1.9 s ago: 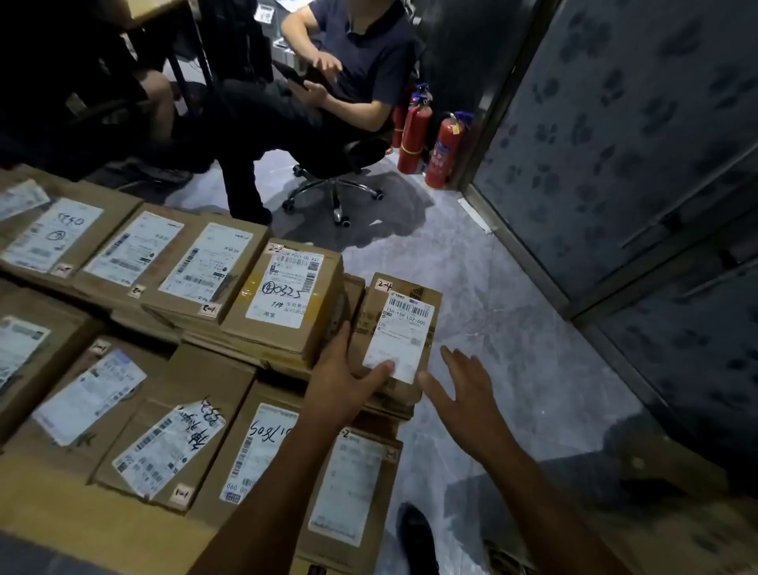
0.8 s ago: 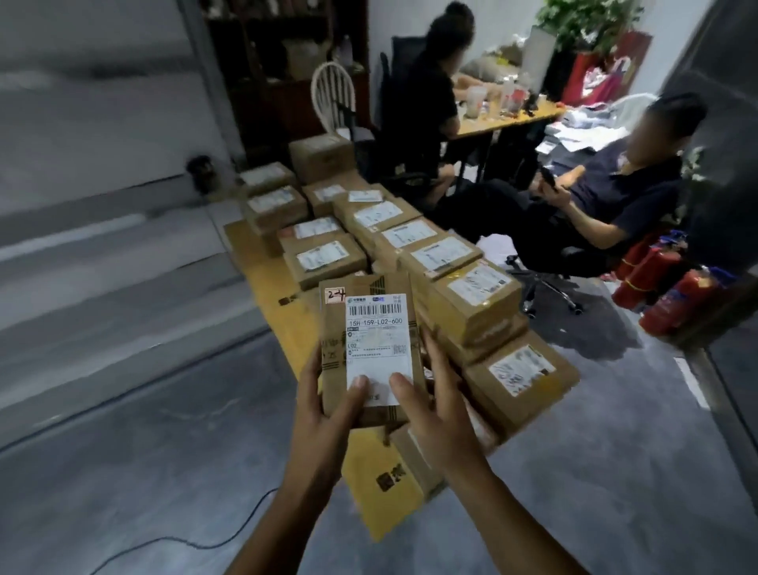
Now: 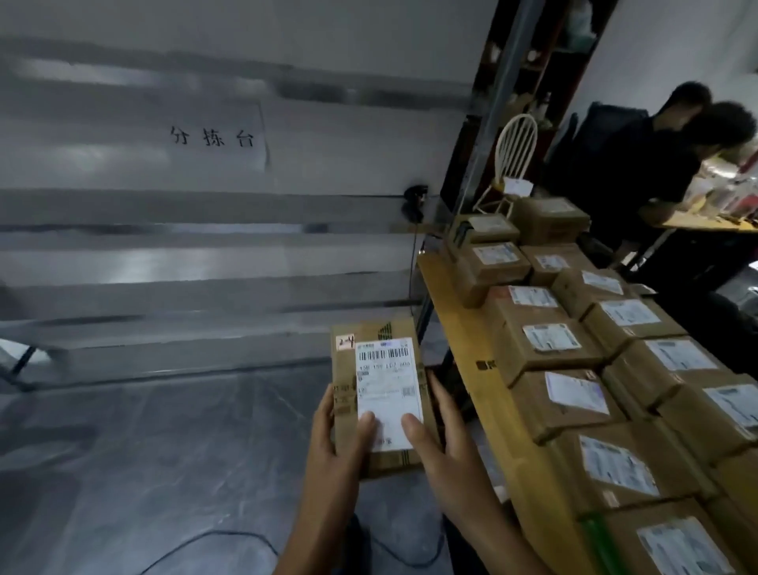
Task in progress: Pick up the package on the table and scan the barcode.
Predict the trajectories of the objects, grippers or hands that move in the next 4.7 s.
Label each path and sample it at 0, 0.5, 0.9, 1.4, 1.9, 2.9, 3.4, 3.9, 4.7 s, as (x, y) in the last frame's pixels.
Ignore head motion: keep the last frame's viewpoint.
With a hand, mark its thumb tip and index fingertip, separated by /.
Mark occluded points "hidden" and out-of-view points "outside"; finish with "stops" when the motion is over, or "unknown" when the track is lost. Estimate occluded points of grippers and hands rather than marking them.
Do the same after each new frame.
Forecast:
brown cardboard box marked 2-4: (381, 395) (337, 250) (342, 212) (357, 179) (374, 180) (375, 190) (369, 202) (367, 183) (306, 187)
black corded barcode scanner: (415, 202) (415, 202) (415, 202) (415, 202) (416, 194) (413, 193) (411, 212) (416, 198) (360, 186)
left hand: (380, 410)/(349, 379) (333, 254)/(308, 240) (337, 217)/(320, 204) (350, 180)/(340, 174) (369, 181)/(360, 176) (369, 191)/(354, 180) (365, 211)/(348, 188) (368, 188)/(346, 170) (301, 195)/(276, 182)
right hand: (401, 418)/(419, 367) (352, 269)/(364, 246) (352, 225)/(366, 212) (381, 178)/(374, 175) (404, 191)/(422, 186) (401, 183)/(417, 176) (394, 196)/(415, 192) (408, 180)/(416, 177) (350, 177)/(367, 166)

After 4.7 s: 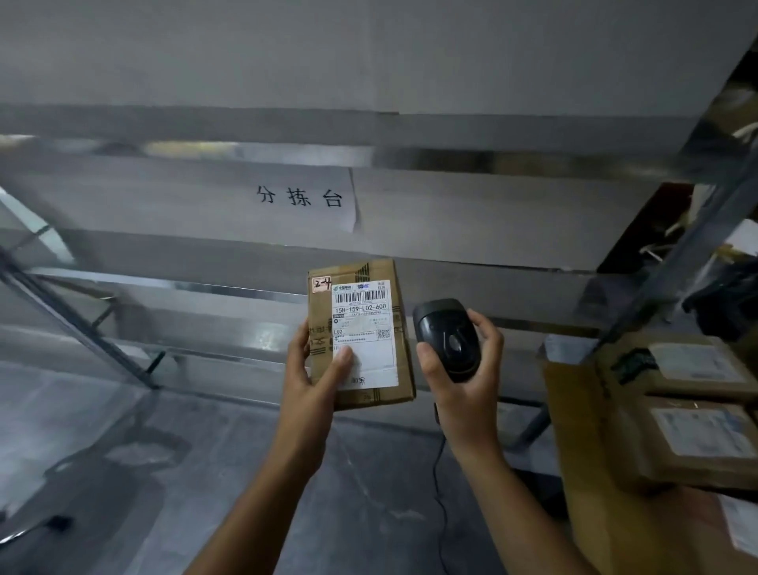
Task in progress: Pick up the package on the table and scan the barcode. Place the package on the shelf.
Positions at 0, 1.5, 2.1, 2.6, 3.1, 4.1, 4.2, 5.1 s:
brown cardboard box marked 2-4: (359, 333) outside outside outside outside outside outside hidden
black corded barcode scanner: (448, 341) outside outside outside outside outside outside outside
left hand: (346, 355)/(317, 320) outside outside outside outside outside outside outside/(111, 440)
right hand: (424, 351)/(465, 312) outside outside outside outside outside outside outside

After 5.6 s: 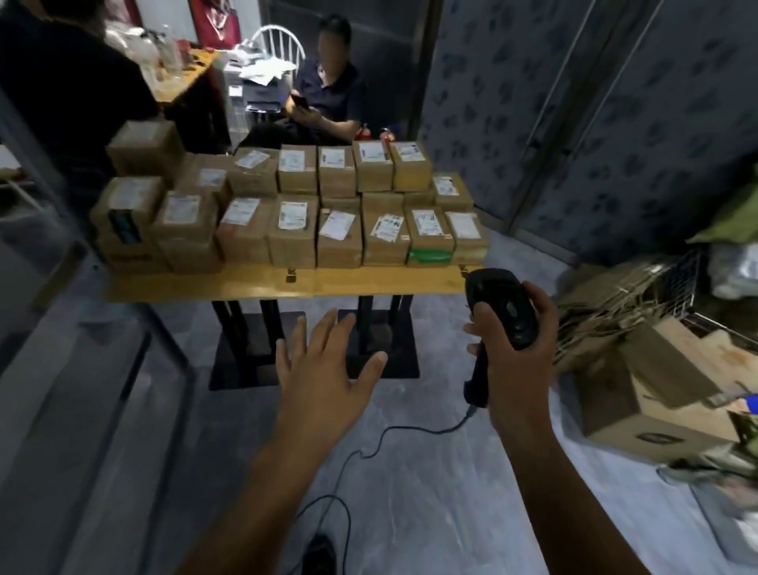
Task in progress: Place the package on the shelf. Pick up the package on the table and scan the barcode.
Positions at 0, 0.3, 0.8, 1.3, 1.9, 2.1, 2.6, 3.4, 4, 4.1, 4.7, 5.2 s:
yellow-taped cardboard box marked 2-2: (410, 164) (410, 164) (410, 164) (410, 164) (410, 164) (410, 164) (412, 169) (436, 156) (471, 111) (481, 111) (490, 133) (483, 196)
black corded barcode scanner: (500, 313) (476, 271) (489, 218) (487, 171) (464, 157) (463, 157) (461, 156) (479, 146) (542, 99) (551, 99) (566, 113) (540, 170)
left hand: (379, 354)/(350, 311) (400, 269)/(380, 246) (453, 221)/(425, 210) (452, 164)/(427, 166) (430, 153)/(415, 152) (437, 153)/(423, 155) (439, 166)/(400, 150) (456, 148)/(430, 145) (501, 107)/(477, 85) (514, 105)/(486, 83) (526, 126)/(496, 107) (521, 184)/(488, 182)
right hand: (479, 308)/(523, 283) (457, 270)/(491, 250) (478, 212)/(494, 206) (477, 166)/(491, 163) (460, 153)/(468, 151) (457, 154)/(465, 152) (455, 152)/(461, 150) (473, 144)/(479, 138) (543, 94)/(536, 89) (550, 93)/(545, 89) (566, 110)/(558, 105) (537, 171)/(534, 156)

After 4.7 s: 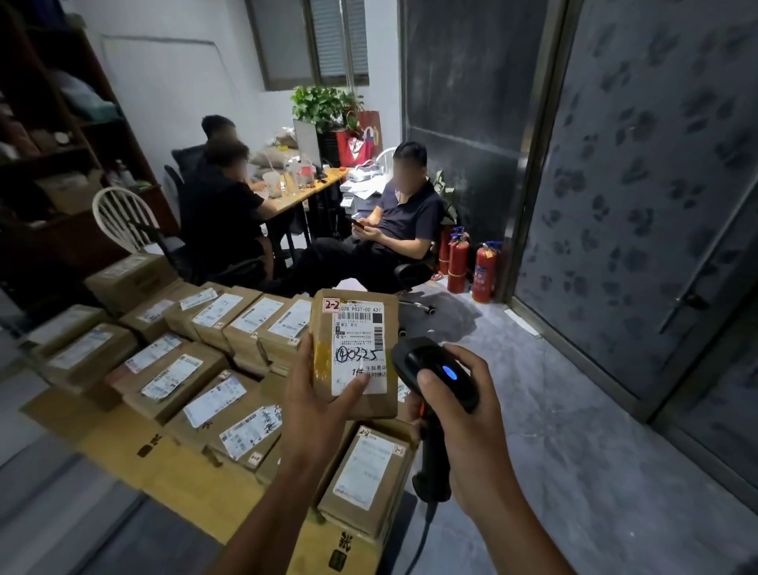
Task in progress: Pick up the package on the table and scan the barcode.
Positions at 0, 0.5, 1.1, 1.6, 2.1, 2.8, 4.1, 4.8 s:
yellow-taped cardboard box marked 2-2: (354, 352) (253, 484) outside hidden hidden hidden hidden hidden
black corded barcode scanner: (435, 379) (326, 495) outside hidden hidden hidden hidden hidden
left hand: (368, 375)/(313, 328) (241, 526)/(199, 486) outside unknown
right hand: (417, 377)/(432, 352) (305, 502)/(339, 453) outside unknown

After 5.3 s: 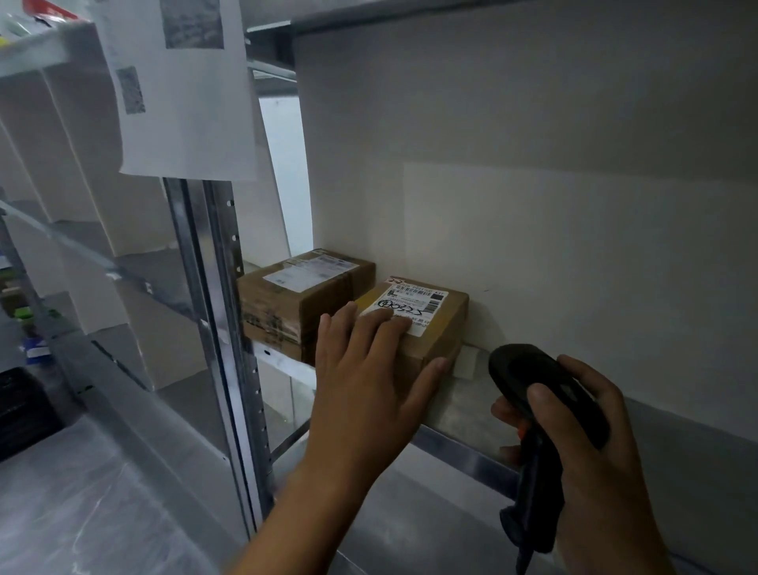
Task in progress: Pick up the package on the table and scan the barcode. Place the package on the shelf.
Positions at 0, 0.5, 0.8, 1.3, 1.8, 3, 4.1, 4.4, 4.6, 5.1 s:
yellow-taped cardboard box marked 2-2: (410, 330) (375, 310) (388, 313) (403, 322) (403, 328) hidden hidden hidden hidden hidden
black corded barcode scanner: (545, 407) (509, 387) (495, 381) (506, 383) (600, 428) hidden hidden hidden hidden hidden
left hand: (439, 357)/(407, 321) (405, 335)/(389, 305) (405, 333)/(388, 306) (406, 338)/(387, 303) (494, 372)/(467, 310) unknown
right hand: (535, 401)/(552, 349) (484, 376)/(522, 340) (484, 365)/(498, 338) (513, 374)/(495, 343) (595, 410)/(595, 372) unknown

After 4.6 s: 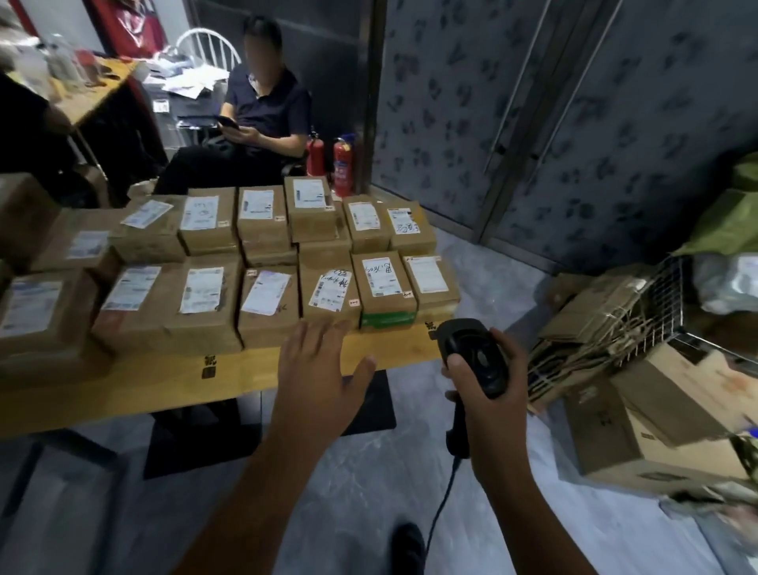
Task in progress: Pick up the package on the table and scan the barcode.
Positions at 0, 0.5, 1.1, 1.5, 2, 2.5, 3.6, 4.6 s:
brown cardboard box marked 1-2: (310, 206) (310, 206) (310, 206) (310, 206) (320, 213) (321, 207) (305, 302) (326, 423)
black corded barcode scanner: (473, 359) (475, 242) (400, 201) (376, 201) (373, 200) (371, 200) (391, 257) (458, 329)
left hand: (368, 353)/(349, 328) (395, 252)/(367, 243) (325, 197)/(309, 192) (332, 205)/(319, 197) (348, 213)/(292, 198) (353, 212)/(314, 207) (371, 297)/(300, 309) (409, 375)/(337, 460)
right hand: (450, 358)/(488, 329) (465, 243)/(480, 224) (388, 200)/(406, 189) (365, 198)/(382, 192) (365, 194)/(374, 193) (362, 198)/(371, 190) (383, 266)/(377, 239) (482, 333)/(423, 333)

